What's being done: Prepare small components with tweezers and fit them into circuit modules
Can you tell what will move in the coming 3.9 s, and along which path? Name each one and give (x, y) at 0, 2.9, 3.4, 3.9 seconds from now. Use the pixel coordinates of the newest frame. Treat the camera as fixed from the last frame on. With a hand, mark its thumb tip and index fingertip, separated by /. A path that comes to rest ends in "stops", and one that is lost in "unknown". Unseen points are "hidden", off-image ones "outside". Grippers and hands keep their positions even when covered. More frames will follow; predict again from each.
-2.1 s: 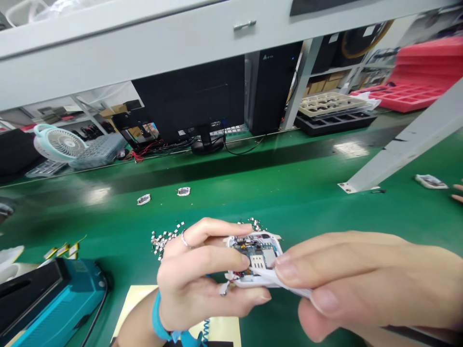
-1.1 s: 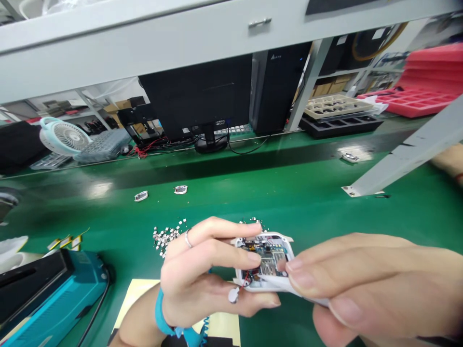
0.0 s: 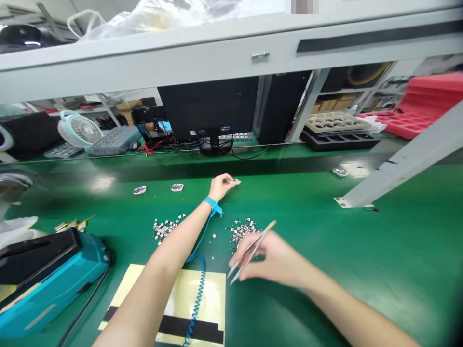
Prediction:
white open circuit module: (236, 181) (196, 190) stops
left hand: (238, 184)/(234, 184) (228, 260)/(232, 256) (226, 263)/(235, 257) (223, 260)/(229, 252)

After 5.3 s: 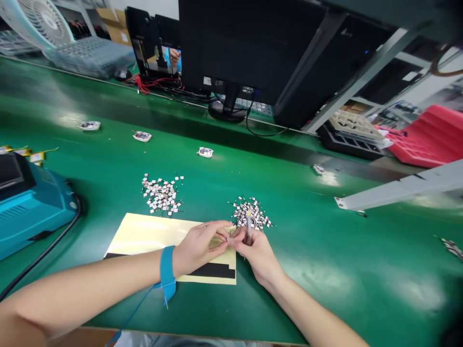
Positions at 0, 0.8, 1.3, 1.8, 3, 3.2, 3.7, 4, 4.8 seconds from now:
metal tweezers with yellow end: (250, 229) (236, 246) (221, 268) (239, 250) (252, 225) (265, 219) (224, 272) (216, 275) (248, 228)
small white wired component: hidden hidden (231, 224) (230, 230) (231, 239) (246, 227) hidden hidden hidden
small white wired component: hidden hidden hidden hidden hidden hidden hidden (225, 219) (231, 234)
left hand: (228, 242)/(232, 226) (181, 176)/(189, 179) (228, 223)/(226, 223) (229, 232)/(233, 228) (232, 244)/(231, 239) (215, 209)/(221, 210) (181, 177)/(189, 178) (223, 218)/(229, 217) (229, 237)/(238, 225)
right hand: (229, 241)/(236, 245) (242, 244)/(235, 250) (230, 270)/(231, 264) (232, 255)/(235, 256) (233, 237)/(238, 237) (245, 228)/(250, 231) (234, 272)/(221, 265) (232, 264)/(225, 268) (232, 236)/(232, 240)

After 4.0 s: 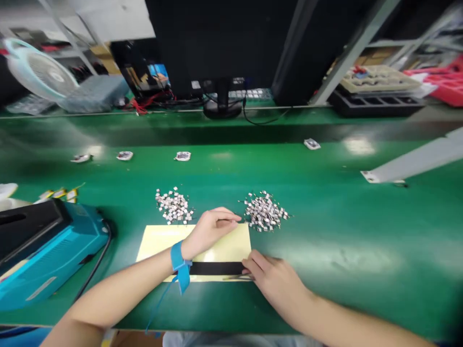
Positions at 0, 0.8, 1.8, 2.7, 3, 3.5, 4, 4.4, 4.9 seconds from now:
metal tweezers with yellow end: (239, 278) (261, 228) (277, 218) (244, 272) (240, 274) (263, 230) (256, 232) (264, 225) (266, 233)
small white wired component: (237, 222) (244, 238) (256, 228) hidden hidden hidden hidden hidden hidden
left hand: (235, 222)/(241, 219) (243, 240)/(249, 228) (231, 221)/(235, 212) (238, 233)/(244, 239) (241, 230)/(248, 227) (243, 240)/(246, 230) (244, 242)/(250, 233) (245, 243)/(249, 237) (190, 196)/(198, 192)
right hand: (254, 265)/(247, 270) (245, 239)/(247, 242) (257, 229)/(263, 229) (254, 274)/(246, 265) (253, 271)/(249, 273) (249, 240)/(251, 243) (246, 244)/(248, 246) (246, 242)/(252, 241) (260, 242)/(259, 241)

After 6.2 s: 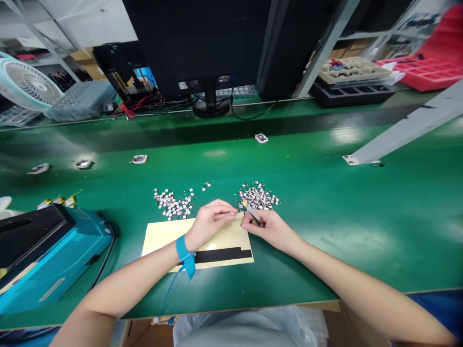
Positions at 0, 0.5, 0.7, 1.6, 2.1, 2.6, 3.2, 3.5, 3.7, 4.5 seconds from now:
metal tweezers with yellow end: (253, 214) (251, 213) (249, 215) (259, 224) (243, 258) (237, 261) (247, 236) (254, 208) (252, 211) (256, 210)
small white wired component: (236, 214) (237, 222) (238, 224) hidden hidden hidden hidden hidden hidden hidden
small white wired component: hidden hidden hidden hidden hidden (235, 207) (234, 212) (238, 218) (239, 220) (241, 224)
left hand: (235, 217)/(238, 213) (237, 224)/(240, 215) (237, 226)/(241, 218) (242, 199)/(245, 198) (238, 194)/(237, 196) (235, 209)/(235, 205) (236, 215)/(232, 212) (239, 221)/(236, 218) (238, 223)/(240, 220) (242, 228)/(239, 209)
right hand: (242, 225)/(244, 230) (239, 224)/(241, 227) (238, 226)/(242, 229) (254, 229)/(256, 230) (248, 259)/(243, 255) (251, 254)/(244, 253) (242, 240)/(245, 243) (243, 221)/(245, 224) (239, 223)/(241, 223) (239, 226)/(246, 226)

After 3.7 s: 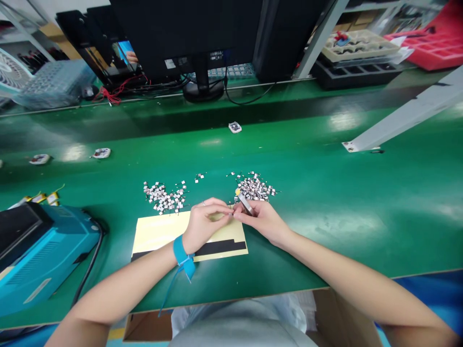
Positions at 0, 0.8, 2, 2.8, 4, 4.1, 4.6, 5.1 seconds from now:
metal tweezers with yellow end: (245, 203) (250, 202) (228, 253) (242, 209) (235, 248) (232, 252) (229, 251) (240, 205)
small white wired component: hidden hidden (225, 210) (228, 223) hidden hidden hidden hidden
small white wired component: hidden hidden hidden hidden (201, 180) (201, 180) (220, 205) (225, 215)
left hand: (231, 216)/(233, 213) (235, 221)/(232, 202) (229, 213)/(226, 211) (234, 228)/(226, 225) (200, 184)/(203, 176) (198, 184)/(204, 175) (220, 209)/(218, 204) (225, 219)/(228, 210)
right hand: (232, 217)/(234, 216) (232, 220)/(239, 219) (242, 245)/(237, 247) (228, 228)/(234, 230) (241, 246)/(236, 240) (241, 251)/(234, 244) (239, 249)/(236, 249) (228, 218)/(229, 220)

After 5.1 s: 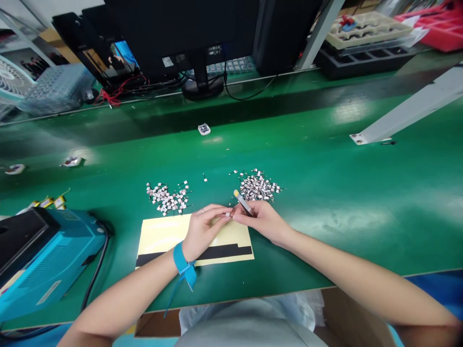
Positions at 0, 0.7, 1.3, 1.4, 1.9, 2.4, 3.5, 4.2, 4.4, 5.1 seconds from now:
metal tweezers with yellow end: (245, 204) (245, 204) (258, 200) (246, 230) (230, 251) (251, 205) (264, 190) (235, 254) (232, 261) (252, 208)
small white wired component: (205, 179) (205, 179) (213, 190) (214, 192) (221, 201) (229, 210) (246, 206) hidden hidden hidden
small white wired component: hidden hidden hidden hidden hidden hidden hidden (197, 182) (217, 200) (234, 216)
left hand: (230, 219)/(232, 210) (231, 226)/(231, 211) (209, 187)/(216, 176) (207, 182)/(212, 175) (222, 202)/(223, 199) (230, 214)/(224, 202) (225, 210)/(225, 206) (196, 182)/(197, 185) (218, 197)/(219, 200) (231, 222)/(236, 213)
right hand: (232, 218)/(233, 219) (231, 222)/(235, 224) (250, 214)/(253, 215) (247, 232)/(247, 231) (246, 245)/(241, 246) (237, 218)/(239, 219) (246, 206)/(252, 206) (247, 249)/(241, 247) (250, 251)/(242, 254) (237, 218)/(240, 223)

